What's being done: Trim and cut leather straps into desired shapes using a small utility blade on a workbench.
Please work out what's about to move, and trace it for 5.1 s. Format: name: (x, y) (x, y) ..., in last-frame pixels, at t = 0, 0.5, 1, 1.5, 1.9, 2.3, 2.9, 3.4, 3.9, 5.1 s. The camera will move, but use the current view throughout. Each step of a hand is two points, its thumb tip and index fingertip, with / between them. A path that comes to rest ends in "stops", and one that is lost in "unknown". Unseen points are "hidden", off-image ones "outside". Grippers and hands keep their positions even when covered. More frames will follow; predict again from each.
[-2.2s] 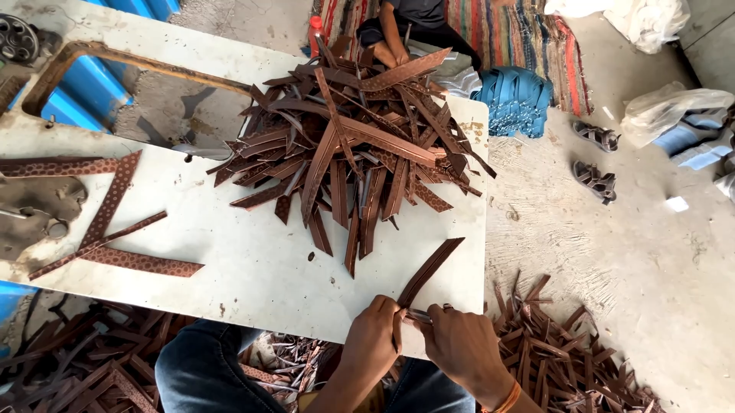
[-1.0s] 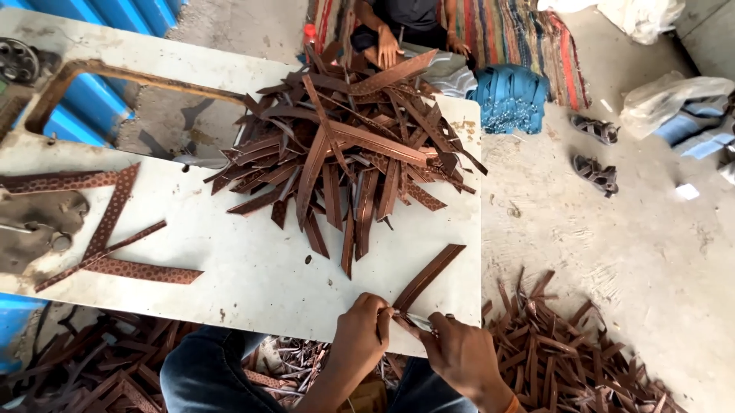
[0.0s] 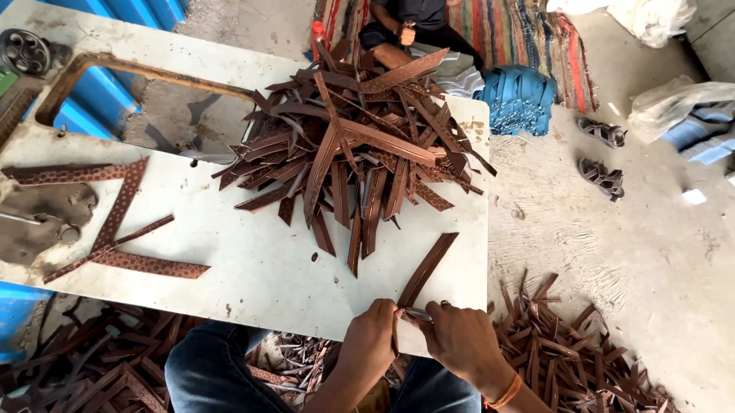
small metal thread snips: (419, 314) (419, 320) (417, 319) (417, 316) (417, 317) (414, 319) (413, 313) (474, 347) hidden (451, 315)
brown Y-shaped leather strap: (407, 301) (407, 305) (408, 305) (408, 303) (409, 304) (407, 304) (407, 302) (461, 321) hidden hidden
brown Y-shaped leather strap: (340, 126) (340, 126) (340, 126) (340, 126) (340, 126) (340, 126) (340, 126) (340, 126) (340, 126) (399, 304)
left hand: (397, 318)/(391, 316) (389, 310)/(388, 312) (388, 308)/(386, 311) (387, 310)/(385, 312) (385, 309)/(384, 313) (384, 308)/(383, 311) (382, 307)/(384, 311) (283, 374)/(290, 374) (345, 316)/(332, 298) (403, 316)/(398, 305)
right hand: (419, 321)/(435, 327) (424, 327)/(436, 332) (414, 326)/(434, 339) (407, 322)/(429, 328) (417, 322)/(433, 332) (410, 325)/(427, 333) (410, 317)/(424, 327) (463, 349)/(460, 335) (383, 329)/(379, 316) (429, 324)/(443, 300)

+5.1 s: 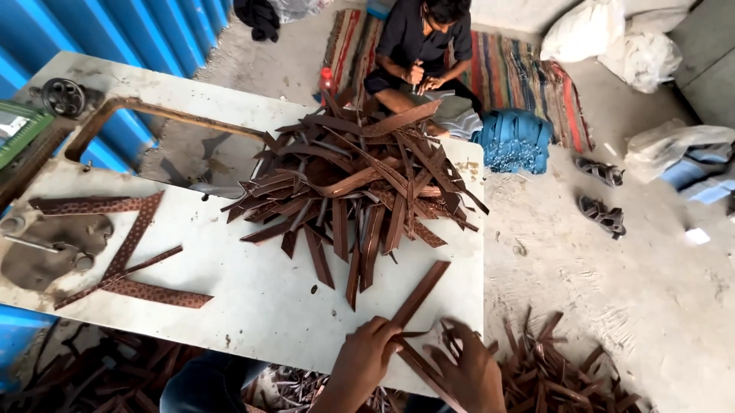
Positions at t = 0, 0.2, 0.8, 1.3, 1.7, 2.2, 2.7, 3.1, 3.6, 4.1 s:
small metal thread snips: (450, 341) (443, 328) (432, 357) (418, 345) (414, 341) (417, 342) (413, 334) (417, 342) stops
left hand: (402, 341)/(397, 330) (404, 343)/(397, 332) (400, 327)/(399, 329) (399, 326)/(392, 332) (400, 325)/(391, 332) (397, 322)/(391, 331) (401, 338)/(396, 337) (392, 325)/(391, 335) (392, 330)/(389, 337) (393, 333)/(386, 338)
right hand: (428, 349)/(442, 326) (432, 332)/(440, 321) (420, 362)/(435, 354) (414, 350)/(429, 352) (414, 348)/(429, 357) (418, 345)/(430, 349) (417, 344)/(429, 353) (413, 346)/(431, 353) stops

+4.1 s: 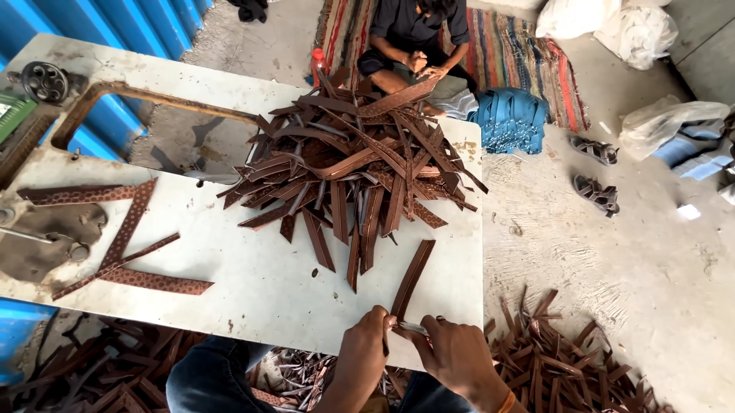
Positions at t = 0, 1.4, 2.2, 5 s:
brown Y-shaped leather strap: (400, 168) (400, 168) (400, 168) (410, 329)
left hand: (391, 319)/(384, 323) (376, 313)/(377, 320) (374, 313)/(376, 322) (396, 335)/(398, 317)
right hand: (410, 333)/(426, 340) (405, 333)/(422, 341) (404, 333)/(419, 335) (461, 340)/(461, 335)

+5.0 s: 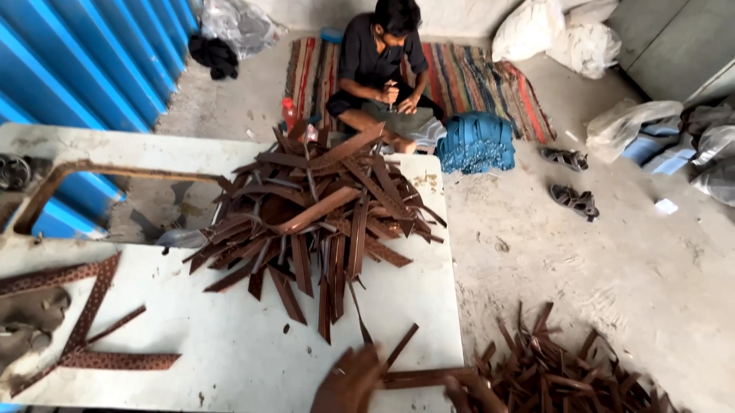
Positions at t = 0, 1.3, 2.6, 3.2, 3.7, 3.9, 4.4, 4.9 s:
small metal thread snips: hidden (423, 379) (408, 373) (407, 370) (405, 371) stops
brown Y-shaped leather strap: (388, 376) (390, 360) stops
left hand: (377, 383)/(379, 363) (386, 367)/(383, 371) (388, 376)/(388, 369) (385, 376)/(383, 371) stops
right hand: (446, 380)/(446, 374) (407, 387)/(424, 390) (407, 379)/(425, 382) (407, 376)/(427, 384) (406, 378)/(426, 383) (407, 376)/(426, 384) (405, 374)/(425, 379) (401, 370)/(422, 380)

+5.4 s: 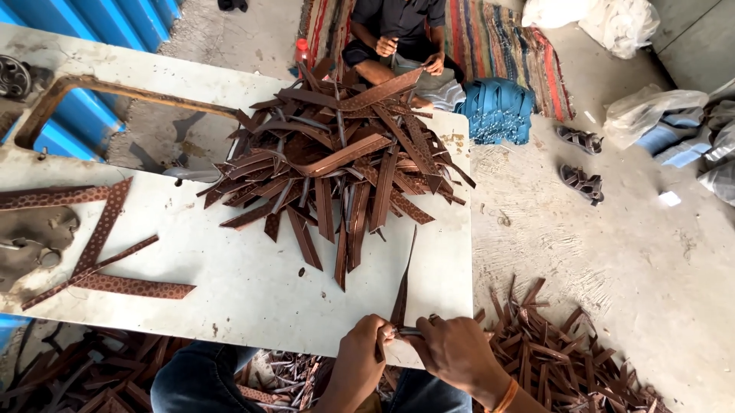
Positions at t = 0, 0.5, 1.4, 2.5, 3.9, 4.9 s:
small metal thread snips: (409, 332) (407, 334) (403, 324) (400, 330) hidden (492, 340)
brown Y-shaped leather strap: (346, 155) (346, 155) (346, 155) (346, 155) (346, 155) (446, 351)
left hand: (386, 328)/(384, 332) (375, 344)/(378, 334) (383, 339)/(383, 326) (370, 325)/(373, 326) unknown
right hand: (408, 338)/(427, 343) (405, 341)/(423, 344) (403, 332)/(421, 338) (399, 337)/(416, 337) (385, 340)/(389, 334) (491, 334)/(495, 325)

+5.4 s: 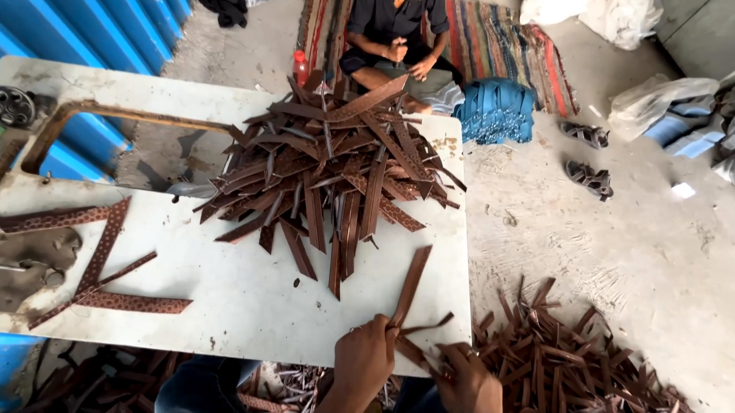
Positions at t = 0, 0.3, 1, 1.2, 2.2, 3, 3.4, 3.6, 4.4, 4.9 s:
small metal thread snips: (440, 365) (441, 359) (403, 345) (425, 336) (401, 340) (400, 338) (403, 340) (403, 337) stops
brown Y-shaped leather strap: (397, 328) (386, 319) (379, 325) (381, 330) (384, 324) (384, 326) (384, 327) (381, 325) (377, 328) (377, 331)
left hand: (396, 331)/(387, 331) (382, 332)/(382, 311) (392, 341)/(382, 333) (381, 335)/(380, 336) (387, 340)/(384, 333) (381, 336)/(382, 327) (377, 330)/(379, 329) (378, 330)/(379, 328) (374, 329)/(375, 328) (370, 327)/(375, 329)
right hand: (429, 367)/(436, 342) (437, 360)/(437, 344) (398, 337)/(397, 330) (412, 336)/(426, 345) (402, 350)/(420, 357) (401, 344)/(417, 351) (403, 346)/(419, 352) (404, 345)/(420, 349) (400, 346)/(416, 348) (398, 341)/(412, 347)

